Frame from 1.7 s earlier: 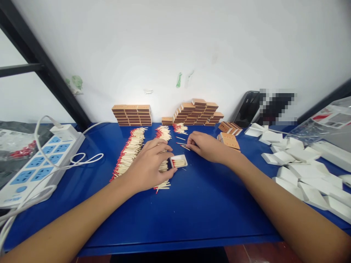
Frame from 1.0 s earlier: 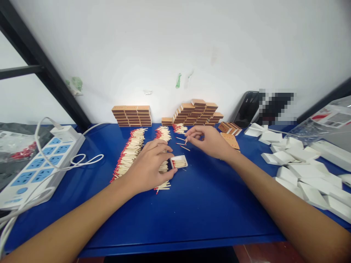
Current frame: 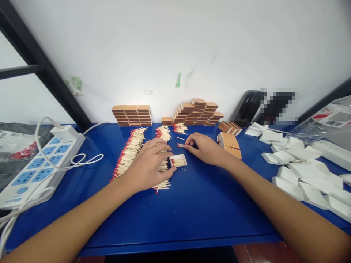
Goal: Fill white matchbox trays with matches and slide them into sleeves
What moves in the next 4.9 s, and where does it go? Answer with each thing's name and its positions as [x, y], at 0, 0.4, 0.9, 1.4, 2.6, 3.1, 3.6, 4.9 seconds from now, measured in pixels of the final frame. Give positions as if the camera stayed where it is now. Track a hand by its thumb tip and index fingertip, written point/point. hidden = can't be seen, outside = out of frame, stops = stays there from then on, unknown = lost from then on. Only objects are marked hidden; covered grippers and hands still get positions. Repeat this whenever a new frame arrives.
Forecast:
small bunch of red-tipped matches: hidden hidden hidden hidden [185, 145] [181, 148] [177, 157] hidden
right hand: [185, 146]/[186, 146] [188, 145]/[189, 149] [184, 147]/[185, 149] [181, 138]/[182, 135] [189, 144]/[190, 148] [187, 146]/[189, 150] [181, 155]/[181, 156] [193, 138]/[194, 141]

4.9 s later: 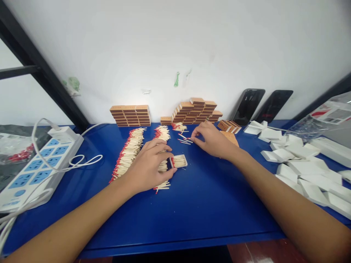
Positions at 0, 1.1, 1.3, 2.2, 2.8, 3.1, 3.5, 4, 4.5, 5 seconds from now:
small bunch of red-tipped matches: [185, 140] [184, 143] [186, 143] [186, 146] [186, 147] [187, 147] [187, 147] [187, 146] [186, 148] [181, 152]
right hand: [193, 138]/[193, 140] [188, 140]/[191, 145] [190, 140]/[193, 145] [184, 145]/[189, 149] [187, 146]/[190, 151] [188, 150]/[190, 149] [189, 148]/[190, 148] [190, 145]/[193, 149] [189, 146]/[191, 149] [185, 149]/[188, 152]

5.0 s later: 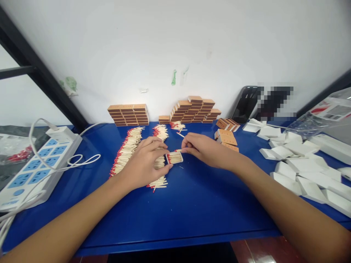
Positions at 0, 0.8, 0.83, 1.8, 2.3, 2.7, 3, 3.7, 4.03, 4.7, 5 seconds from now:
small bunch of red-tipped matches: [179, 150] [174, 157] [174, 157] hidden hidden hidden hidden hidden hidden hidden hidden
small bunch of red-tipped matches: hidden [191, 136] [191, 136] [191, 136] [188, 141] [183, 147] [183, 147] [181, 148] [182, 149] stops
right hand: [182, 148]/[186, 151] [176, 158]/[179, 160] [177, 157]/[179, 159] [194, 138]/[195, 137] [192, 139]/[193, 142] [183, 136]/[186, 138] [184, 136]/[187, 138] [183, 147]/[186, 148] [185, 147]/[188, 150] [188, 148]/[191, 148] [193, 147]/[192, 151]

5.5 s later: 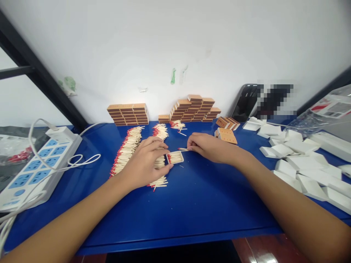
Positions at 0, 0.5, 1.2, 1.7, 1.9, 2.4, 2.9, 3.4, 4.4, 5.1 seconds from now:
small bunch of red-tipped matches: [183, 150] [185, 152] [185, 153] [186, 153] [185, 153] [184, 151] [185, 150] [185, 150] [184, 146] [179, 160]
right hand: [190, 146]/[190, 151] [184, 149]/[187, 152] [184, 151]/[188, 153] [184, 151]/[188, 154] [184, 151]/[188, 154] [184, 152]/[187, 151] [188, 150]/[190, 152] [185, 149]/[187, 152] [185, 144]/[188, 147] [187, 136]/[185, 134]

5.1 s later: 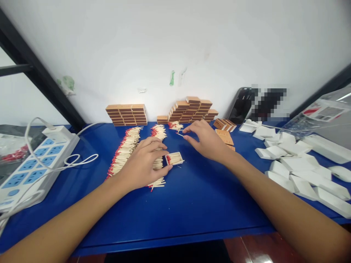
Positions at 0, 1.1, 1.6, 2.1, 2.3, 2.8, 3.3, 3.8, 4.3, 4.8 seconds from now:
small bunch of red-tipped matches: [180, 134] [184, 138] [184, 140] [183, 141] [182, 141] [180, 145] [172, 155] stops
right hand: [184, 136]/[183, 135] [186, 136]/[188, 140] [188, 138]/[190, 141] [188, 138]/[190, 142] [187, 139]/[189, 143] [185, 143]/[188, 147] [176, 154]/[178, 156] [174, 154]/[178, 157] [180, 159]/[182, 159] [175, 158]/[178, 160]

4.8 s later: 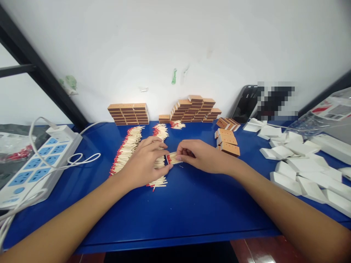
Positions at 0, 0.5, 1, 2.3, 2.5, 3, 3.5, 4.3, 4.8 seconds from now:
small bunch of red-tipped matches: hidden hidden hidden [179, 131] [178, 134] [178, 135] [178, 139] [181, 146] [179, 143]
right hand: [176, 157]/[180, 160] [177, 156]/[177, 159] [182, 133]/[179, 130] [186, 130]/[184, 131] [185, 131]/[186, 134] [179, 132]/[181, 136] [180, 137]/[183, 142] [183, 145]/[187, 148] [182, 143]/[185, 146]

